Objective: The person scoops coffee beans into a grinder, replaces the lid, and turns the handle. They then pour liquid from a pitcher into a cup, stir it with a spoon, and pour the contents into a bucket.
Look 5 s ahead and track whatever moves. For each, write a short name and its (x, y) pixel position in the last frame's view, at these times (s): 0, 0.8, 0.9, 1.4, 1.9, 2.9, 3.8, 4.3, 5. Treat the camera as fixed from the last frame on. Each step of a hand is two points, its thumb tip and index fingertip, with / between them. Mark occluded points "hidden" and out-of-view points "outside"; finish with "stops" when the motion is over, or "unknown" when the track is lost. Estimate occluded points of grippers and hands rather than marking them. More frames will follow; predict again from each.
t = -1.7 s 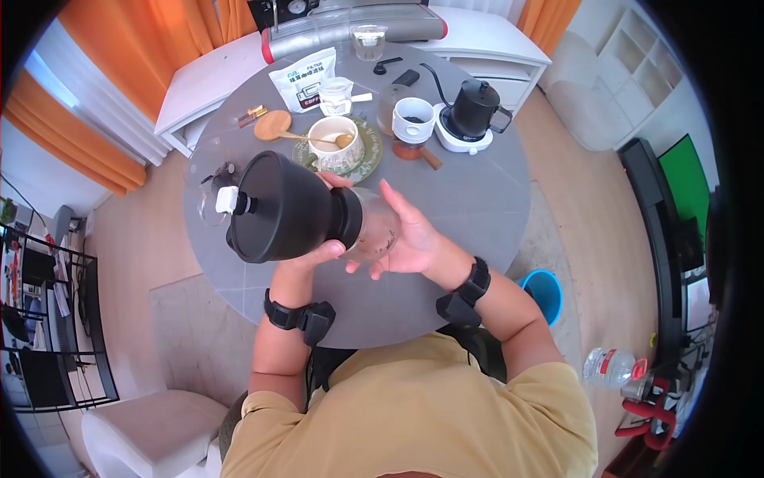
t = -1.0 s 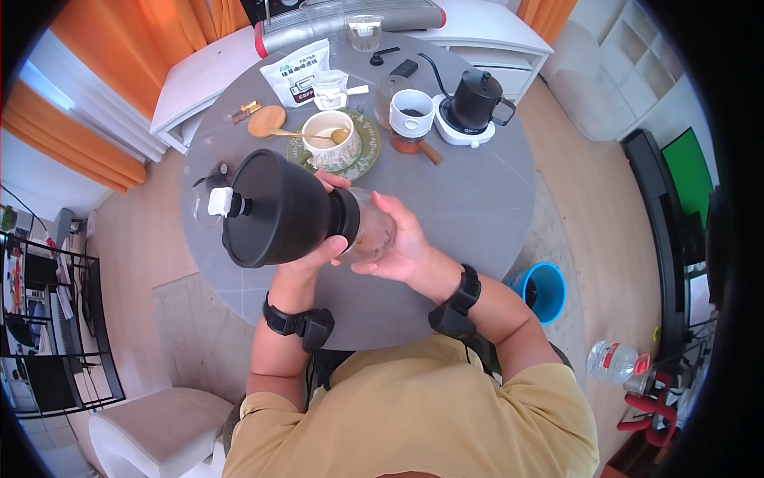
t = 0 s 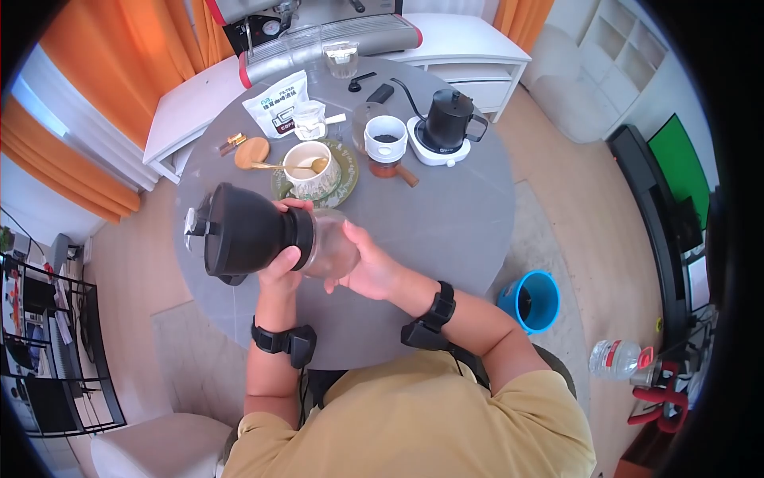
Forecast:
black coffee grinder top: (253, 231) (239, 210) (240, 209) (247, 211) (250, 213) (232, 282) (232, 302) (238, 300) (229, 261)
clear glass grinder jar: (333, 244) (306, 237) (307, 237) (310, 238) (315, 239) (337, 286) (343, 289) (353, 289) (385, 283)
wooden-handled glass cup with white coffee filter: (386, 145) (386, 145) (385, 145) (385, 180) (379, 221) stops
left hand: (296, 252)/(283, 206) (280, 221)/(266, 194) (283, 221)/(269, 195) (290, 226)/(273, 196) (296, 233)/(278, 197) (276, 307)/(261, 243) (288, 332)/(255, 259) (294, 339)/(268, 258) (298, 291)/(271, 221)
right hand: (350, 215)/(312, 225) (393, 175)/(406, 176) (393, 175)/(405, 176) (401, 208)/(409, 210) (401, 245)/(403, 240) (369, 299)/(345, 231) (354, 319)/(340, 233) (340, 338)/(362, 244) (437, 270)/(370, 259)

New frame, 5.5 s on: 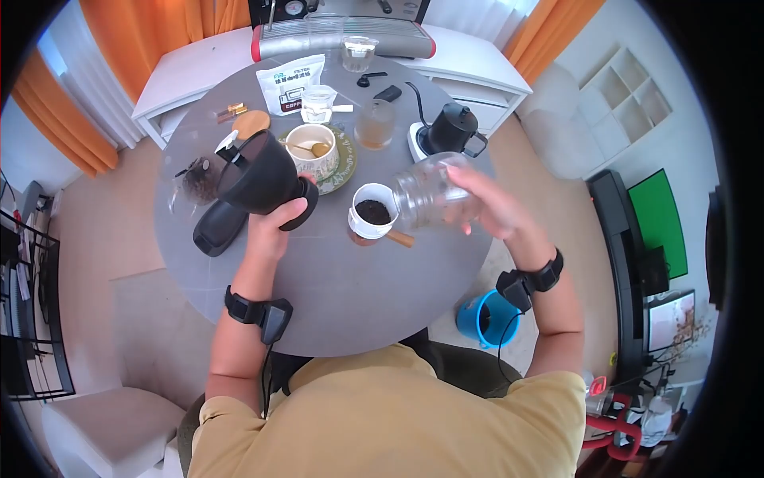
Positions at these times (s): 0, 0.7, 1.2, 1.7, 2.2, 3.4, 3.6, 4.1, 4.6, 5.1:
black coffee grinder top: (263, 178) (257, 179) (254, 181) (256, 181) (258, 178) (264, 202) (258, 200) (276, 173) (277, 175) (277, 185)
clear glass grinder jar: (434, 192) (389, 182) (371, 183) (380, 181) (446, 182) (335, 278) (351, 258) (358, 246) (359, 245) (353, 248)
left hand: (303, 204)/(300, 174) (302, 208)/(293, 173) (300, 207)/(290, 172) (303, 210)/(291, 171) (303, 208)/(298, 175) (309, 269)/(318, 181) (331, 267)/(276, 183) (346, 267)/(290, 183) (347, 258)/(299, 185) (343, 249)/(302, 193)
right hand: (456, 164)/(435, 169) (374, 188)/(405, 153) (362, 206)/(386, 136) (379, 204)/(390, 134) (481, 160)/(431, 177) (364, 230)/(292, 269) (376, 261)/(309, 227) (370, 260)/(311, 211) (373, 254)/(318, 205) (366, 242)/(316, 207)

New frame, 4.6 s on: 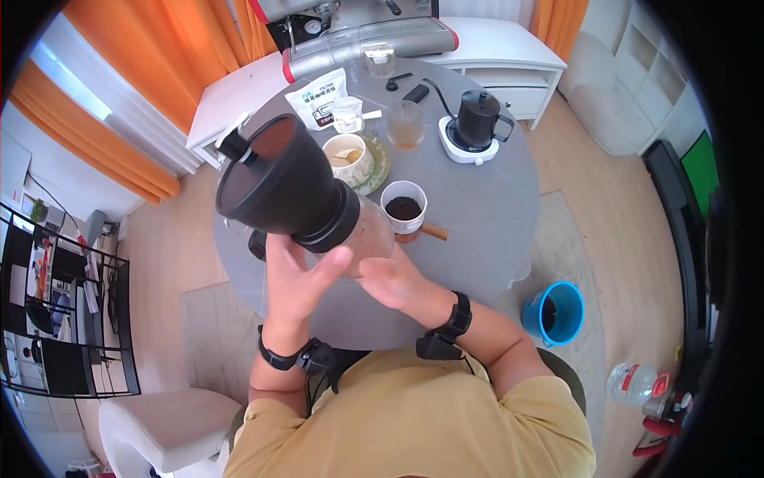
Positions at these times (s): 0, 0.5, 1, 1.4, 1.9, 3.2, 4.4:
black coffee grinder top: (284, 184) (285, 193) (284, 190) (293, 193) (299, 206) (200, 235) (202, 150)
clear glass grinder jar: (366, 237) (364, 240) (359, 241) (358, 250) (366, 260) (275, 257) (230, 176)
left hand: (349, 247)/(308, 190) (345, 240)/(312, 197) (354, 233)/(322, 194) (364, 248)/(344, 203) (372, 260)/(341, 198) (249, 262)/(220, 216) (227, 160)/(212, 151)
right hand: (376, 243)/(335, 206) (376, 233)/(337, 208) (379, 226)/(335, 218) (396, 222)/(341, 229) (402, 228)/(347, 231) (364, 229)/(323, 267) (354, 239)/(335, 265)

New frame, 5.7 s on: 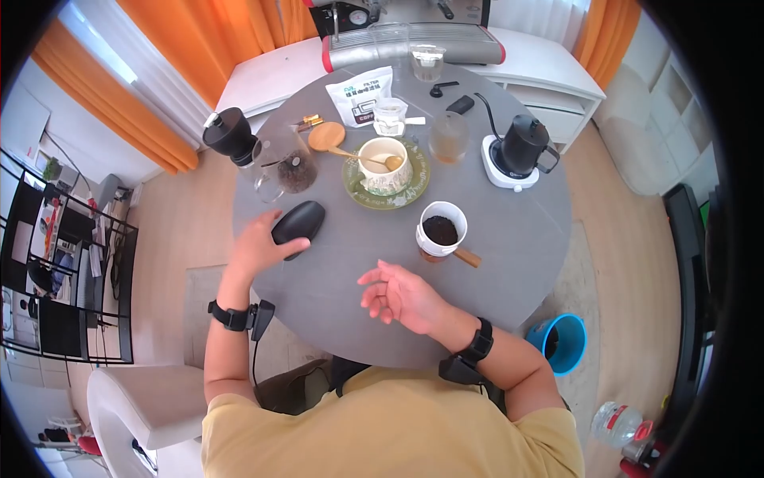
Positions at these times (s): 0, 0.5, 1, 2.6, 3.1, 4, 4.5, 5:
black gooseneck kettle: (523, 146) (523, 146) (523, 146) (553, 224) (556, 223) (574, 218) (562, 182) (526, 147)
left hand: (304, 244)/(276, 213) (289, 243)/(266, 206) (444, 263)/(441, 201) unknown
right hand: (382, 262)/(362, 285) (372, 277)/(363, 289) (515, 213)/(502, 226) (585, 203)/(598, 224) (590, 202)/(602, 221) (614, 200)/(615, 212) (597, 174)/(603, 196) (555, 141)/(558, 155)

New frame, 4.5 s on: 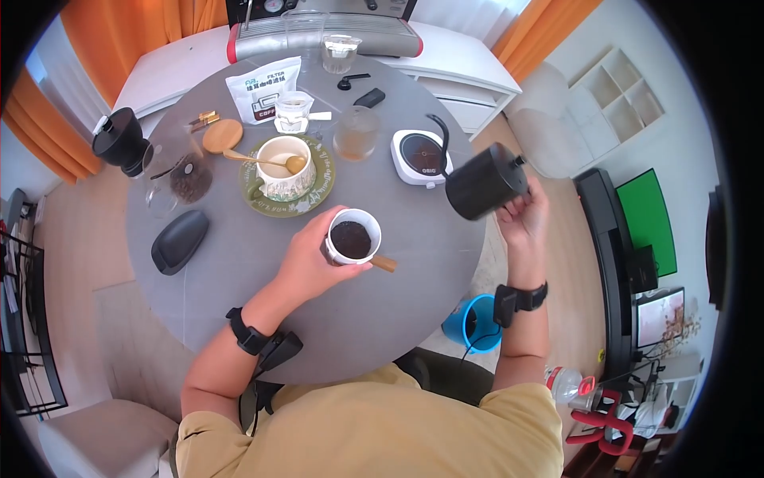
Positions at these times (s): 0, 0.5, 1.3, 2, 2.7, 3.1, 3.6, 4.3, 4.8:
black gooseneck kettle: (486, 182) (442, 143) (436, 142) stops
patterned cup and green saucer with spoon: (286, 168) (286, 168) (286, 168) (286, 168) (286, 168) (286, 168) (287, 169) (286, 172) (273, 202)
left hand: (365, 266)/(349, 210) (365, 266)/(350, 211) (247, 190)/(265, 187) (225, 190)/(234, 199) (225, 189)/(235, 198) (230, 189)/(238, 196) (238, 192)/(238, 190) (251, 201)/(256, 212) (237, 235)/(242, 243)
right hand: (523, 173)/(529, 195) (475, 138)/(478, 151) (446, 195)/(439, 205) (373, 257)/(367, 266) (372, 260)/(375, 270) stops

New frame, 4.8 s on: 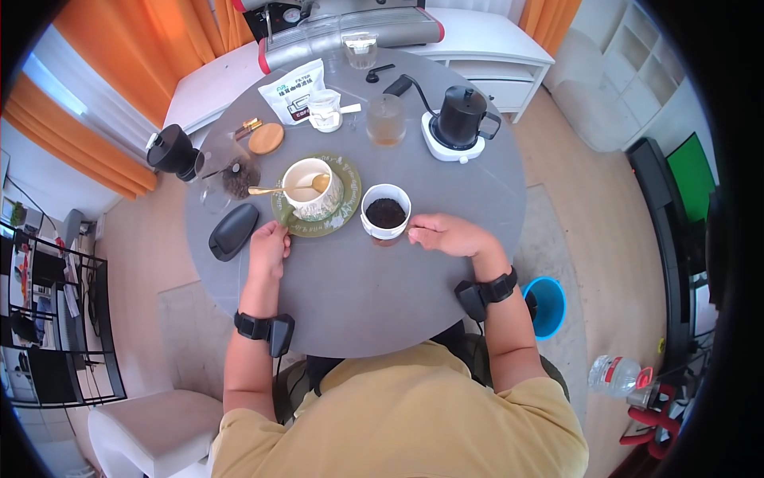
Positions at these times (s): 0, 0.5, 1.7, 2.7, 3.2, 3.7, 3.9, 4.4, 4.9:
wooden-handled glass cup with white coffee filter: (386, 213) (399, 194) (401, 169) (336, 220) (339, 224) (340, 214) stops
patterned cup and green saucer with spoon: (314, 190) (324, 223) (353, 260) stops
left hand: (284, 222)/(289, 228) (290, 251)/(297, 259) (319, 220)/(290, 181) (352, 247)/(324, 186) (353, 251)/(321, 190) (352, 240)/(320, 180) (353, 238)/(319, 178) (353, 237)/(315, 176) (354, 241)/(313, 181)
right hand: (411, 233)/(412, 243) (421, 217)/(422, 228) (420, 197)/(421, 210) (386, 227)/(398, 230) (387, 227)/(394, 227) (389, 216)/(395, 211) (391, 213)/(399, 207) stops

